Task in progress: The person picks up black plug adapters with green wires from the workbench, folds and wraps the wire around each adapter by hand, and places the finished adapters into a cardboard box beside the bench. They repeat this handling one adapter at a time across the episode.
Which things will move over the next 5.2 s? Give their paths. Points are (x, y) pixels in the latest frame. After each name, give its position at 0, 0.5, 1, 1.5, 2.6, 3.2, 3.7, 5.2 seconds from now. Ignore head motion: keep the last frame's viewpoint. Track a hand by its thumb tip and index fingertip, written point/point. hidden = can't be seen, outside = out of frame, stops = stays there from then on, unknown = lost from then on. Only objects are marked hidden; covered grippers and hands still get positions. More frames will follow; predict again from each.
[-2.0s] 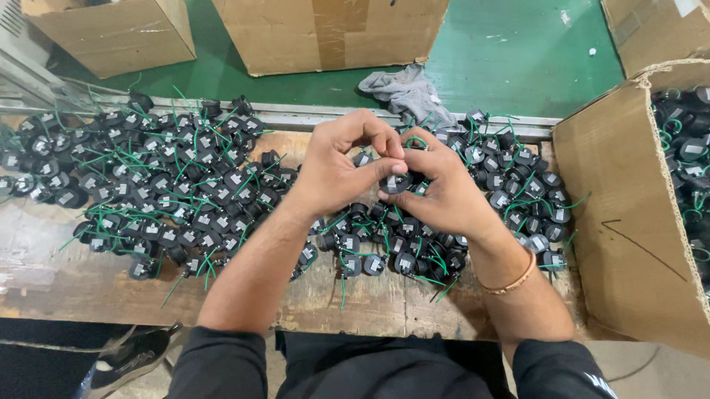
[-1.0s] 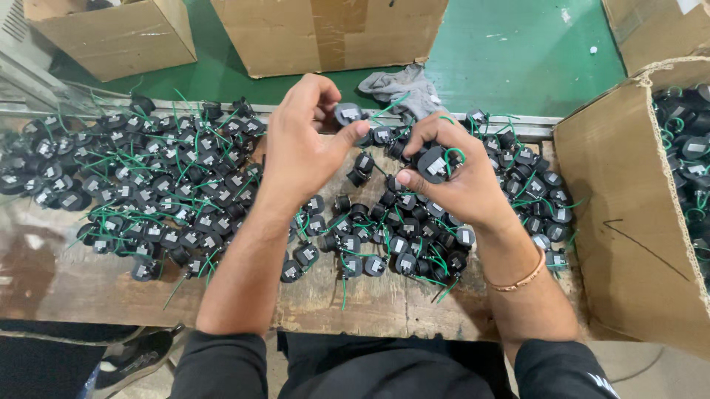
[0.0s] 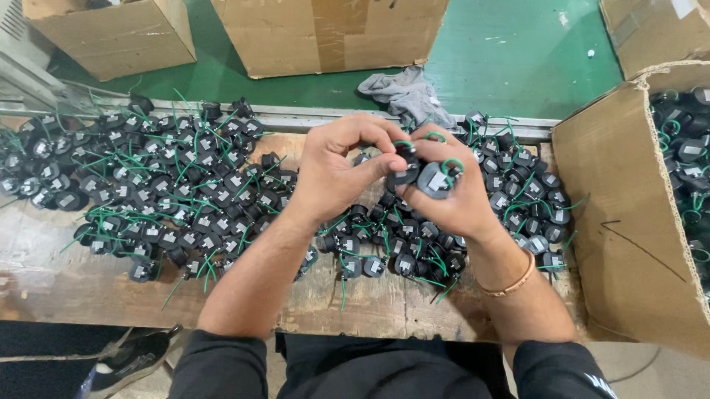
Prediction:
black plug adapter with green wire: (437, 181) (633, 83) hidden hidden hidden hidden hidden hidden
black plug adapter with green wire: (404, 172) (571, 103) hidden hidden hidden hidden hidden hidden
black plug adapter with green wire: hidden hidden hidden (394, 166) (402, 189) (445, 157) (445, 156) hidden
left hand: (403, 165)/(389, 154) (384, 170)/(367, 156) (353, 175)/(360, 167) (427, 176)/(401, 150) (419, 178)/(394, 138) (317, 172)/(313, 165) (319, 171)/(325, 161) (407, 164)/(406, 152)
right hand: (398, 194)/(400, 166) (603, 115)/(618, 84) outside (400, 193)/(389, 136) (397, 200)/(394, 178) (419, 164)/(429, 132) (421, 164)/(425, 143) (385, 190)/(395, 160)

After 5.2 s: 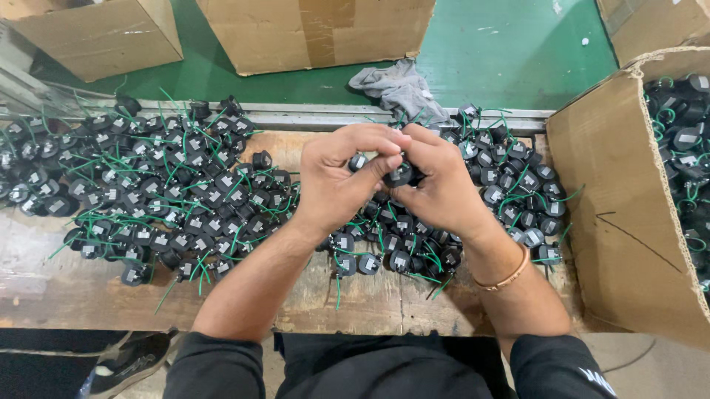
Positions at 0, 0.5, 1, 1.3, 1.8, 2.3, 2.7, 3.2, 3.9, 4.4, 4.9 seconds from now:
black plug adapter with green wire: (399, 173) (457, 142) (465, 139) (470, 132) (468, 125) hidden hidden hidden hidden hidden hidden
black plug adapter with green wire: (357, 162) (357, 162) (357, 162) (356, 158) (365, 158) (386, 158) (400, 154) (388, 156) (441, 150) (398, 171) (397, 177)
left hand: (399, 159)/(397, 147) (376, 166)/(371, 153) (343, 150)/(339, 145) (349, 183)/(349, 157) (361, 155)/(378, 142) (397, 146)/(395, 125) (395, 158)/(390, 141) (388, 140)/(388, 121) (351, 156)/(351, 136) (385, 137)/(385, 122) (400, 147)/(379, 138)
right hand: (378, 185)/(387, 155) (424, 149)/(442, 113) (428, 138)/(430, 130) (434, 134)/(436, 121) (432, 134)/(436, 112) (377, 184)/(380, 147) (391, 185)/(395, 152) (385, 178)/(388, 145) (405, 159)/(432, 149) (369, 180)/(374, 146) (376, 183)/(381, 150)

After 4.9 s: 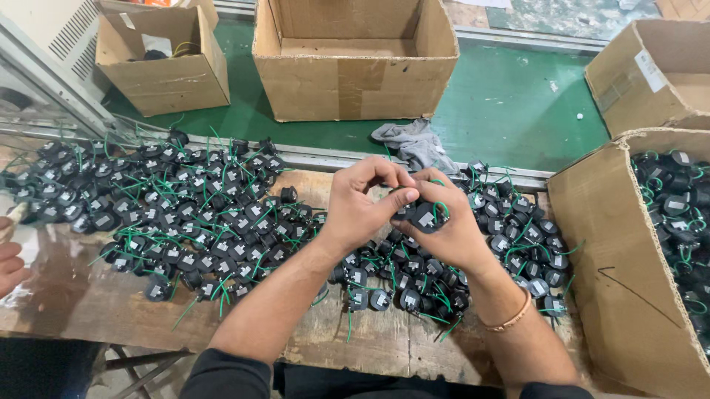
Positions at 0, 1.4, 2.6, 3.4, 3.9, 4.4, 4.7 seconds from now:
pile of black plug adapters: (180, 216) (202, 219) (164, 202) (302, 220) (322, 233) (285, 212) (279, 218)
left hand: (416, 194)/(398, 185) (267, 325)/(229, 264) (197, 226)/(153, 201) (325, 256)/(302, 222) (193, 125)/(155, 95) (279, 208)/(263, 172) (137, 160)/(114, 154)
right hand: (392, 224)/(399, 195) (368, 386)/(350, 376) (364, 334)/(357, 326) (327, 349)/(312, 339) (328, 353)/(314, 339) (334, 352)/(321, 338) (339, 352)/(326, 337)

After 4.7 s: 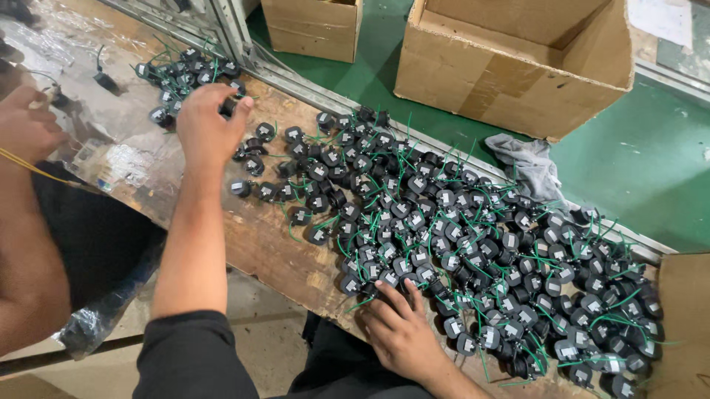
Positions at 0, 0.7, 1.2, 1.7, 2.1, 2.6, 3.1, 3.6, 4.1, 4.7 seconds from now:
pile of black plug adapters: (361, 188) (321, 174) (317, 176) (322, 182) stops
black plug adapter with green wire: hidden hidden hidden hidden hidden (473, 279) (516, 324) (481, 313) (470, 330) hidden
black plug adapter with green wire: hidden hidden hidden hidden hidden hidden hidden (480, 280) (450, 316) (508, 318)
left hand: (261, 91)/(241, 78) (308, 153)/(308, 125) (281, 186)/(266, 156) (357, 204)/(361, 190) (426, 193)/(424, 188) (464, 267)/(474, 261) (436, 257)/(426, 245) (459, 268)/(473, 262) (460, 299)/(442, 286) (442, 251)/(450, 239)
right hand: (371, 333)/(364, 315) (370, 333)/(364, 318) (361, 330)/(354, 313) (436, 352)/(434, 343) (469, 329)/(472, 312) (446, 287)/(457, 269) (489, 311)/(514, 296) (451, 324)/(477, 278) (445, 325)/(461, 303) (475, 323)/(497, 287)

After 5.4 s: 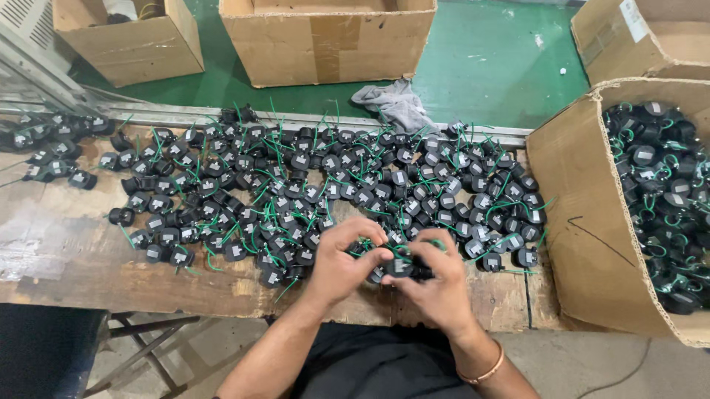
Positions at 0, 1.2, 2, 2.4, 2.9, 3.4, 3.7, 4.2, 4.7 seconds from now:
black plug adapter with green wire: (401, 266) (445, 261) (477, 244) (457, 239) (479, 219) (460, 179) (421, 204) (434, 207) (699, 182)
black plug adapter with green wire: hidden (431, 235) (468, 219) (443, 217) (463, 196) (450, 157) (409, 184) (423, 187) (665, 153)
black plug adapter with green wire: hidden hidden (411, 210) (414, 227) (432, 205) (420, 164) (389, 188) hidden hidden
black plug adapter with green wire: hidden hidden hidden hidden hidden (383, 178) (377, 207) (395, 197) (631, 174)
left hand: (390, 253)/(376, 241) (431, 241)/(421, 224) (396, 211)/(402, 204) (405, 213)/(409, 204) (391, 221)/(380, 205) (364, 174)/(372, 164) (374, 179)/(373, 173) (392, 200)/(381, 192) (389, 208)/(389, 188)
right hand: (391, 278)/(407, 250) (414, 250)/(427, 227) (458, 236)/(466, 208) (431, 237)/(438, 208) (449, 213)/(457, 185) (439, 182)/(441, 145) (394, 215)/(399, 172) (395, 215)/(413, 177) (653, 182)/(689, 166)

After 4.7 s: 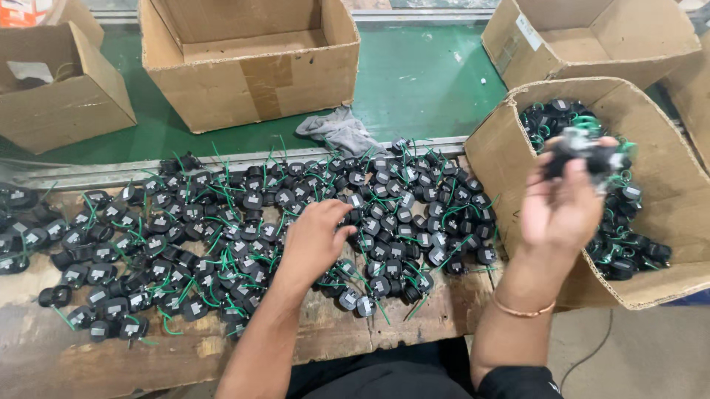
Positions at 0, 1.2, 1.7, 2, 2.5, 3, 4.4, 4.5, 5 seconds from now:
black plug adapter with green wire: hidden (370, 225) (398, 203) (396, 201) hidden hidden hidden hidden hidden
black plug adapter with green wire: hidden hidden hidden (340, 223) (376, 224) (403, 199) hidden hidden hidden
black plug adapter with green wire: hidden hidden hidden hidden hidden hidden (362, 236) (371, 225) (418, 215)
left hand: (352, 232)/(348, 211) (359, 233)/(360, 222) (359, 228)/(347, 222) (338, 215)/(341, 213) (363, 228)/(359, 219) (348, 224)/(355, 206) (345, 218)/(349, 212) (347, 218)/(355, 208) (341, 218)/(346, 209)
right hand: (575, 168)/(600, 150) (363, 239)/(357, 218) (382, 212)/(384, 191) (383, 210)/(375, 182) (358, 241)/(361, 216) (384, 207)/(392, 190) (359, 258)/(353, 231) (364, 245)/(368, 222) (380, 218)/(402, 207)

